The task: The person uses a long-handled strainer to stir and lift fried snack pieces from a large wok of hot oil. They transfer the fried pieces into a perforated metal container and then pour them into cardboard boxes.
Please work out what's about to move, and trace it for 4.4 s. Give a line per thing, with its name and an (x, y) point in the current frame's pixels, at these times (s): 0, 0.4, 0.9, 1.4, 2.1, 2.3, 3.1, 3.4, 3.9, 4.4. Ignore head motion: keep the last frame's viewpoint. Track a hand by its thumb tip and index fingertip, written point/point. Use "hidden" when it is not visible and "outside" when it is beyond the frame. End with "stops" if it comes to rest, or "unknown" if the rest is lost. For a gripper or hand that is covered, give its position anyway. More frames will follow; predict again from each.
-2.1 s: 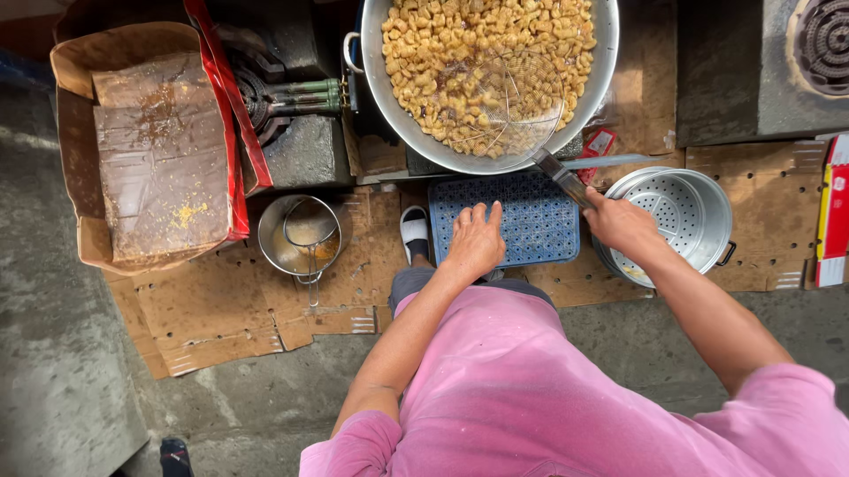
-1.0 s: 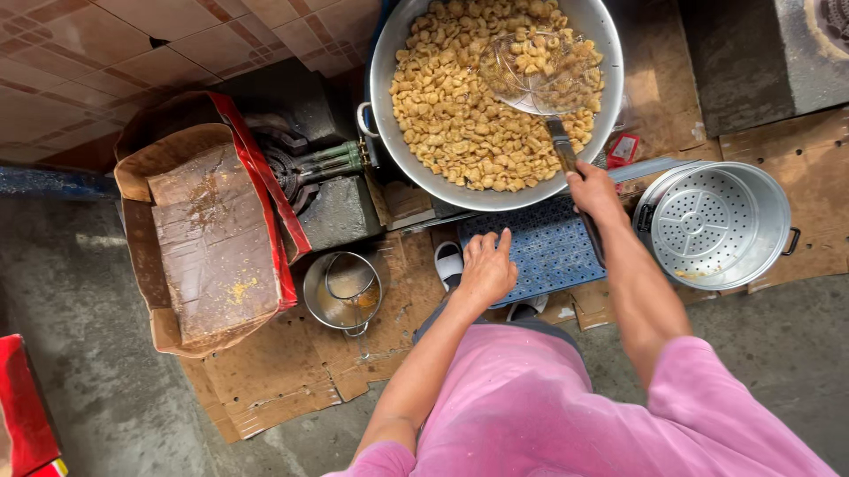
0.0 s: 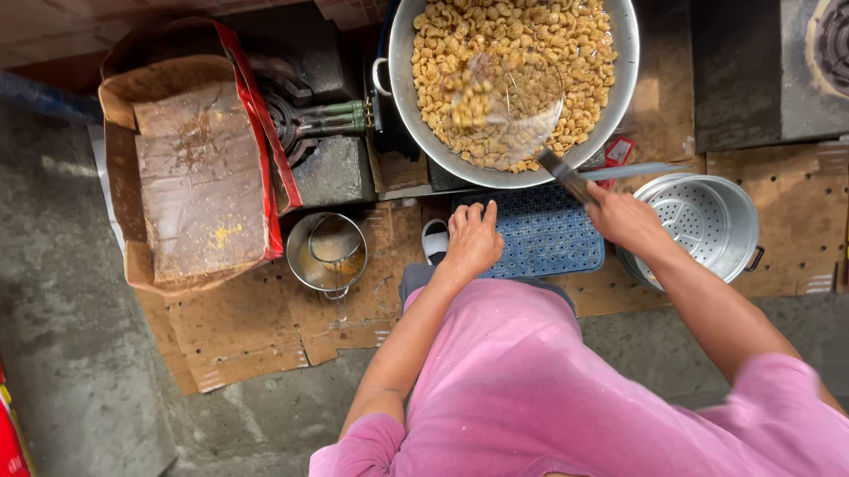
long-handled wire strainer: (541, 148) (527, 157) (586, 115) (616, 88) (557, 102) (547, 115) outside (568, 6) (603, 79) (556, 90)
left hand: (498, 235)/(491, 200) (539, 272)/(526, 236) (553, 294)/(537, 262) (542, 296)/(522, 261) (552, 227)/(533, 191) (553, 218)/(531, 184) (538, 218)/(520, 190) (535, 240)/(516, 217) (545, 237)/(526, 214) (560, 254)/(539, 231)
right hand: (587, 206)/(588, 182) (545, 210)/(549, 211) (611, 195)/(624, 182) (613, 164)/(627, 156) (569, 195)/(573, 198) (569, 198)/(570, 205) (690, 27)/(712, 17) (629, 63)/(630, 56) (661, 146)/(666, 135) (581, 150)/(591, 147)

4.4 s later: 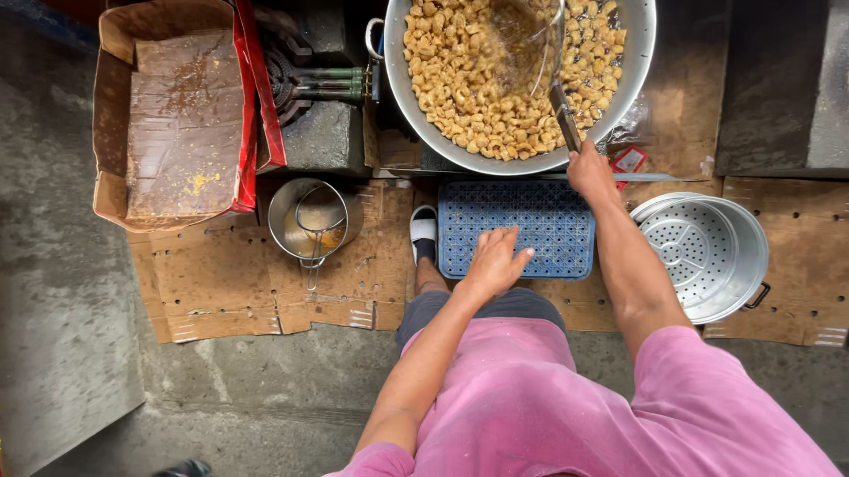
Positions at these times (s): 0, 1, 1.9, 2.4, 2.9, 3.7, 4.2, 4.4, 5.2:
long-handled wire strainer: (556, 87) (540, 97) (542, 96) (585, 110) (512, 115) (520, 108) (633, 68) (665, 44) (562, 106)
left hand: (530, 252)/(515, 227) (493, 219)/(488, 179) (514, 222)/(502, 184) (514, 245)/(518, 228) (415, 215)/(431, 179) (498, 234)/(484, 202) (510, 211)/(511, 181) (513, 209)/(515, 176) (518, 247)/(512, 221)
right hand: (574, 152)/(586, 152) (508, 172)/(516, 171) (512, 167)/(518, 169) (529, 196)/(552, 188) (452, 183)/(462, 182) (489, 179)/(496, 184) (633, 161)/(650, 143) (659, 129)/(678, 120) (598, 194)/(604, 190)

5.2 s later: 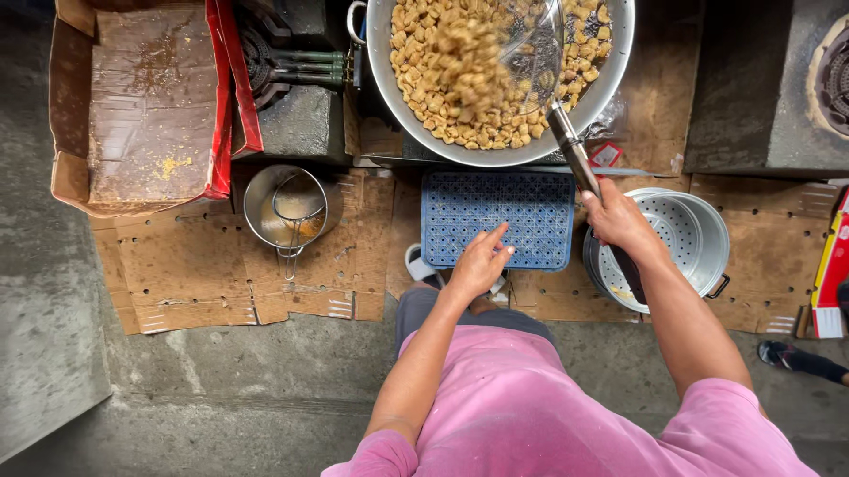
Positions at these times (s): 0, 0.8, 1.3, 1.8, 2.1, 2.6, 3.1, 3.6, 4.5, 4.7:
long-handled wire strainer: (554, 109) (599, 33) (499, 47) (529, 92) (512, 97) outside (470, 47) (533, 95) (464, 9) (462, 40)
left hand: (509, 251)/(503, 224) (510, 237)/(499, 212) (524, 251)/(506, 229) (523, 242)/(507, 220) (523, 251)/(505, 230) (535, 226)/(513, 207) (542, 228)/(520, 209) (550, 227)/(529, 206) (562, 232)/(537, 214) (562, 231)/(536, 214)
right hand: (589, 198)/(594, 194) (626, 96)/(645, 85) (552, 90)/(563, 79) (592, 144)/(607, 140) (564, 142)/(576, 133) (585, 20)/(599, 0) (546, 46)/(540, 35) (607, 132)/(622, 121) (529, 3)/outside (521, 41)/(522, 21)

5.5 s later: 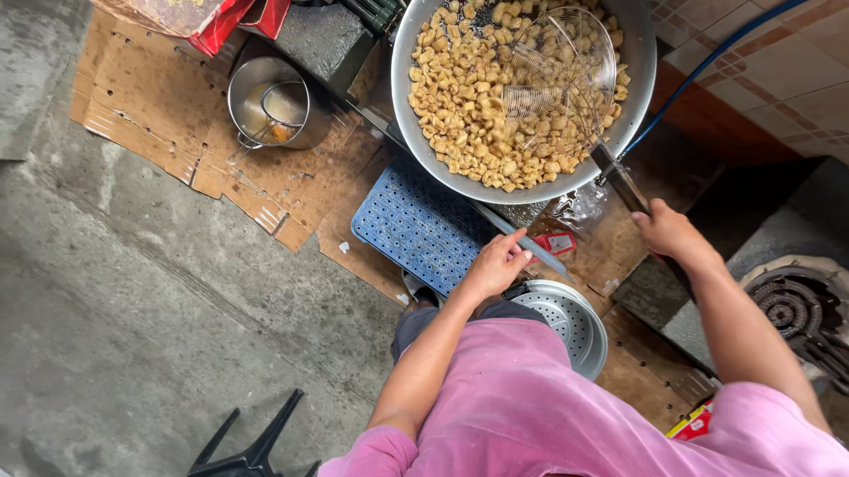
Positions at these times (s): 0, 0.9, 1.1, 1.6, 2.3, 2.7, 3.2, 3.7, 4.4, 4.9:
long-handled wire strainer: (598, 148) (583, 136) (561, 128) (542, 122) (570, 163) (592, 163) stops
left hand: (527, 255)/(522, 229) (490, 266)/(495, 242) (464, 258)/(471, 233) (462, 234)/(471, 211) (522, 255)/(527, 230) (623, 266)/(625, 247) (655, 205)/(655, 185) (622, 191)/(621, 171) (595, 187)/(592, 171) (599, 192)/(592, 172)
right hand: (634, 214)/(649, 217) (543, 204)/(560, 204) (520, 194)/(526, 199) (506, 210)/(519, 216) (541, 227)/(539, 232) (610, 244)/(610, 245) (666, 185)/(663, 190) (619, 175)/(629, 167) (607, 169)/(611, 169) (613, 165)/(617, 163)

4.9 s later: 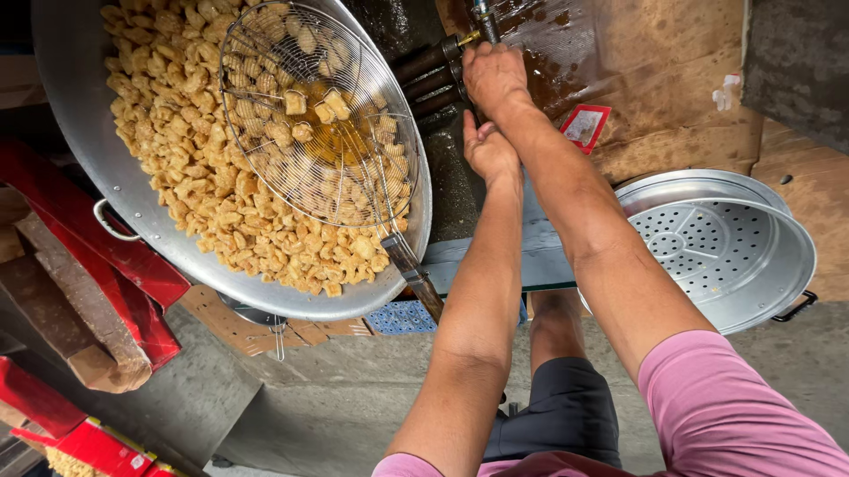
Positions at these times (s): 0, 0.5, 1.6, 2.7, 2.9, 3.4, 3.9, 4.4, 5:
long-handled wire strainer: (391, 236) (391, 236) (437, 222) (422, 337) (372, 358) (257, 439) (337, 336) (375, 317) (255, 399)
left hand: (498, 130)/(467, 109) (503, 129)/(468, 112) (488, 425)/(472, 400) outside/(460, 411) outside/(410, 430) outside outside/(434, 419) outside/(465, 411) outside
right hand: (476, 75)/(481, 57) (466, 60)/(473, 42) (480, 334)/(483, 310) (463, 378)/(481, 373) (421, 397)/(439, 387) (345, 475)/(360, 457) (407, 394)/(426, 383) (447, 379)/(471, 369) (353, 452)/(371, 438)

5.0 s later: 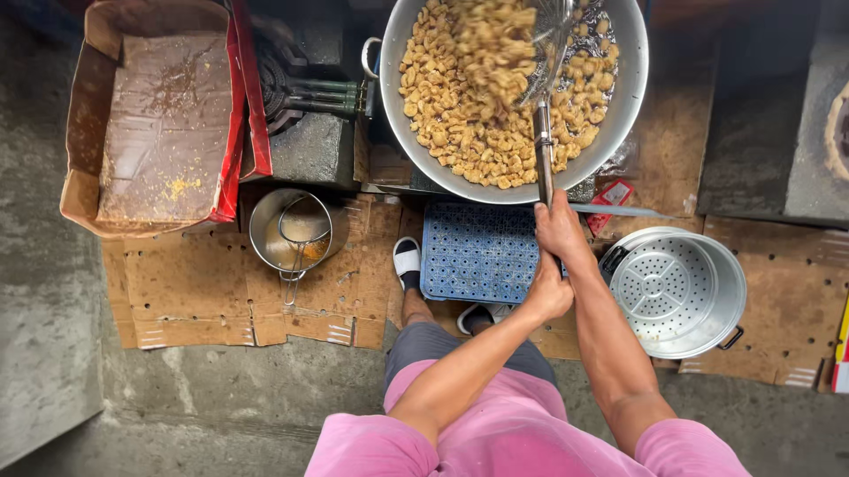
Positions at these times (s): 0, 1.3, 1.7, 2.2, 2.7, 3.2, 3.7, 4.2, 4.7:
long-handled wire strainer: (543, 106) (599, 156) (552, 141) (501, 130) (587, 120) (614, 96) (594, 116) (634, 146) (543, 154)
left hand: (579, 270)/(547, 230) (567, 295)/(557, 261) (493, 271)/(498, 225) (479, 287)/(468, 244) (533, 295)/(540, 244) (517, 292)/(520, 259) (524, 272)/(522, 243) (528, 267)/(527, 248) (503, 239)/(502, 231)
right hand: (539, 203)/(552, 200) (561, 233)/(572, 231) (508, 215)/(516, 217) (477, 218)/(484, 222) (582, 214)/(597, 211) (622, 172)/(634, 169) (628, 211)/(639, 197) (621, 234)/(635, 233) (532, 219)/(534, 221)

